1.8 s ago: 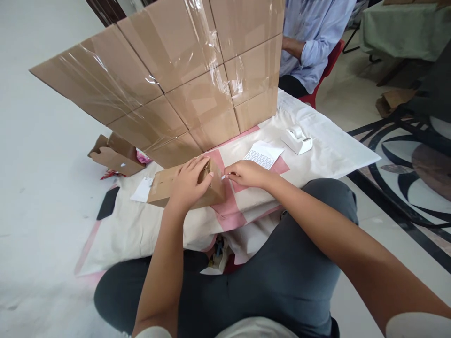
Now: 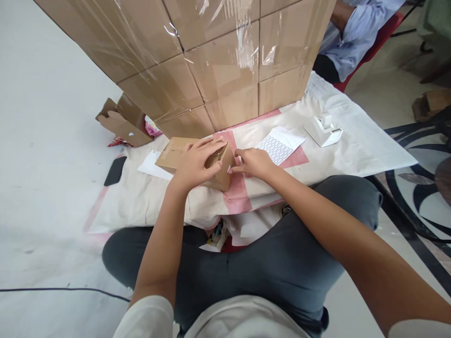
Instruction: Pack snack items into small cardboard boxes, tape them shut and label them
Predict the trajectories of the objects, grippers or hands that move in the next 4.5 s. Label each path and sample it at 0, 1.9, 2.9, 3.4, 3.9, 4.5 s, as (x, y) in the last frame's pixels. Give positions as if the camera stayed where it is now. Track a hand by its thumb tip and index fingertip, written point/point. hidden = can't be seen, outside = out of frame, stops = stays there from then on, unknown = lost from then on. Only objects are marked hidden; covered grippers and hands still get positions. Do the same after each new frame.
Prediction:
small cardboard box: (195, 162) hidden hidden (327, 69) stops
small cardboard box: (125, 122) (125, 122) (111, 123) (145, 142) (198, 172) (193, 186)
red snack packet: (115, 143) (115, 143) (102, 134) (123, 141) (158, 154) (119, 146)
small white label sticker: (230, 169) (325, 77) stops
left hand: (219, 163)/(228, 145) (292, 150)/(293, 141) (100, 128)/(104, 129) unknown

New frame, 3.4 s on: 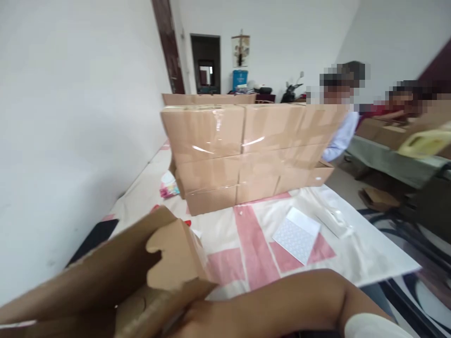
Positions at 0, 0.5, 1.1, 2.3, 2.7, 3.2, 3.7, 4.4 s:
small cardboard box: (175, 216) (246, 271) (276, 317) (277, 314) (278, 306) (275, 303) (243, 270) (241, 270)
red snack packet: (146, 212) (207, 246) (287, 308) outside outside hidden hidden hidden

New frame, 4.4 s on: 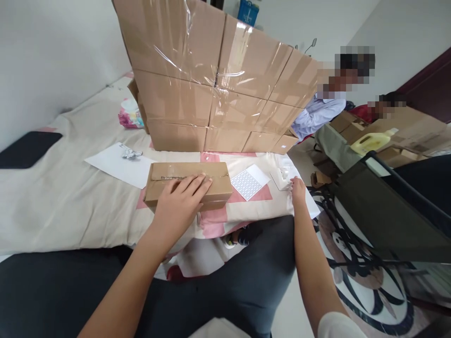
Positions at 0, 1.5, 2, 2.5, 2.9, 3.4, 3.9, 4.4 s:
strip of clear tape: hidden hidden hidden hidden (282, 193) (225, 205) (219, 221) (223, 217)
left hand: (200, 199)/(213, 182) (202, 199)/(209, 184) (202, 200)/(210, 184) (202, 201)/(211, 184) (203, 201)/(210, 184) (207, 214)/(211, 209) (216, 219)/(214, 220) (210, 221)/(211, 226)
right hand: (295, 176)/(289, 183) (290, 184)/(293, 185) (289, 185)/(296, 193) (286, 187)/(292, 192) (283, 185)/(288, 192) (235, 207)/(244, 223) (218, 226)/(225, 240) (225, 208)/(235, 217)

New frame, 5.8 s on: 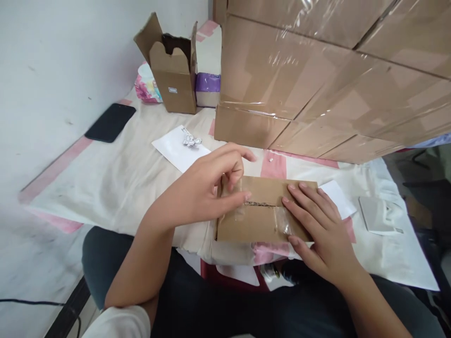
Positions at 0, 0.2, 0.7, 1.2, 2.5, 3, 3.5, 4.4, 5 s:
small cardboard box: (268, 209) (270, 211) (273, 211) (275, 208) (269, 201) (260, 194) (257, 188) stops
sheet of label stickers: (338, 199) (338, 199) (338, 199) (338, 199) (338, 199) (338, 199) (315, 209) (341, 235) (369, 262)
strip of clear tape: (240, 195) (240, 192) (243, 197) (253, 193) (241, 188) (232, 173) stops
left hand: (248, 194)/(229, 188) (236, 187)/(228, 183) (233, 203)/(217, 196) (247, 207)/(249, 180) (249, 178)/(250, 168) (235, 213)/(257, 170) unknown
right hand: (287, 233)/(282, 200) (290, 236)/(286, 201) (292, 236)/(290, 201) (293, 233)/(294, 198) (285, 230)/(282, 205) (358, 199)/(355, 185) (318, 202)/(329, 198) (347, 228)/(342, 230) (389, 299)/(390, 225)

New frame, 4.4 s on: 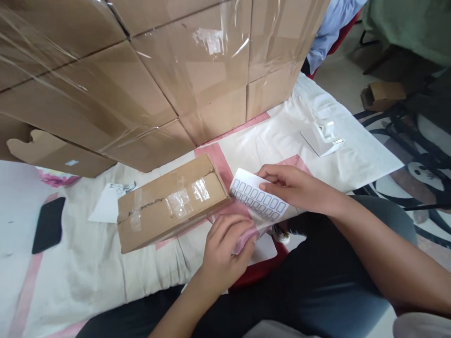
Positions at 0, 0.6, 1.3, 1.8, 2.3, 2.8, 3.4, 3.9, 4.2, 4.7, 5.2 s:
sheet of label stickers: (258, 196) (271, 214) (272, 217) (284, 228) (287, 223) (297, 228) (299, 233) (295, 231) (295, 235) (295, 235) (356, 133)
small white label sticker: hidden hidden hidden hidden hidden hidden hidden hidden (249, 240) (242, 235) (219, 232)
left hand: (252, 235)/(257, 225) (285, 243)/(262, 214) (272, 242)/(263, 210) (263, 240)/(260, 231) (265, 238)/(250, 215) (265, 241)/(254, 212) (256, 239)/(254, 218) (256, 241)/(257, 240) (248, 241)/(249, 242) (239, 236)/(242, 239) (211, 235)/(217, 239)
right hand: (258, 188)/(260, 190) (284, 244)/(280, 165) (272, 237)/(264, 175) (277, 250)/(257, 200) (277, 249)/(265, 210) (277, 243)/(273, 216) (275, 241)/(266, 218) (270, 238)/(255, 220) (270, 236)/(254, 220) (271, 238)/(253, 219) (299, 157)/(315, 106)

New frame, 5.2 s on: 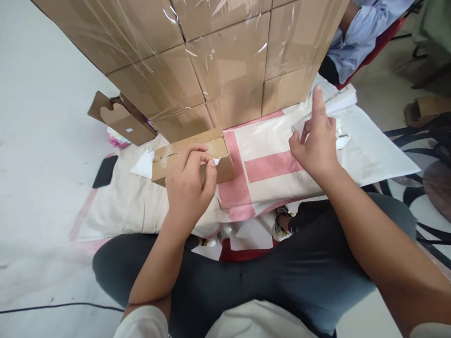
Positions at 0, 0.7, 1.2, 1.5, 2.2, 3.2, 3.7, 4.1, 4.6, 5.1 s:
sheet of label stickers: (331, 108) (273, 147) (283, 160) (274, 161) (285, 157) stops
small white label sticker: (216, 161) (225, 167) (224, 167) (227, 170) (248, 176) (231, 172) (232, 173) (230, 172) stops
left hand: (210, 162)/(213, 165) (218, 168)/(221, 172) (216, 168)/(220, 171) (219, 170)/(222, 174) (241, 180)/(244, 180) (212, 179)/(211, 158) stops
right hand: (293, 136)/(308, 92) (270, 157)/(271, 155) (290, 141)/(293, 125) (287, 142)/(283, 140) (249, 169)/(242, 168) (233, 174)/(232, 168) (233, 174)/(233, 170) (232, 172)/(231, 169) (231, 171)/(231, 164) (227, 173)/(236, 156)

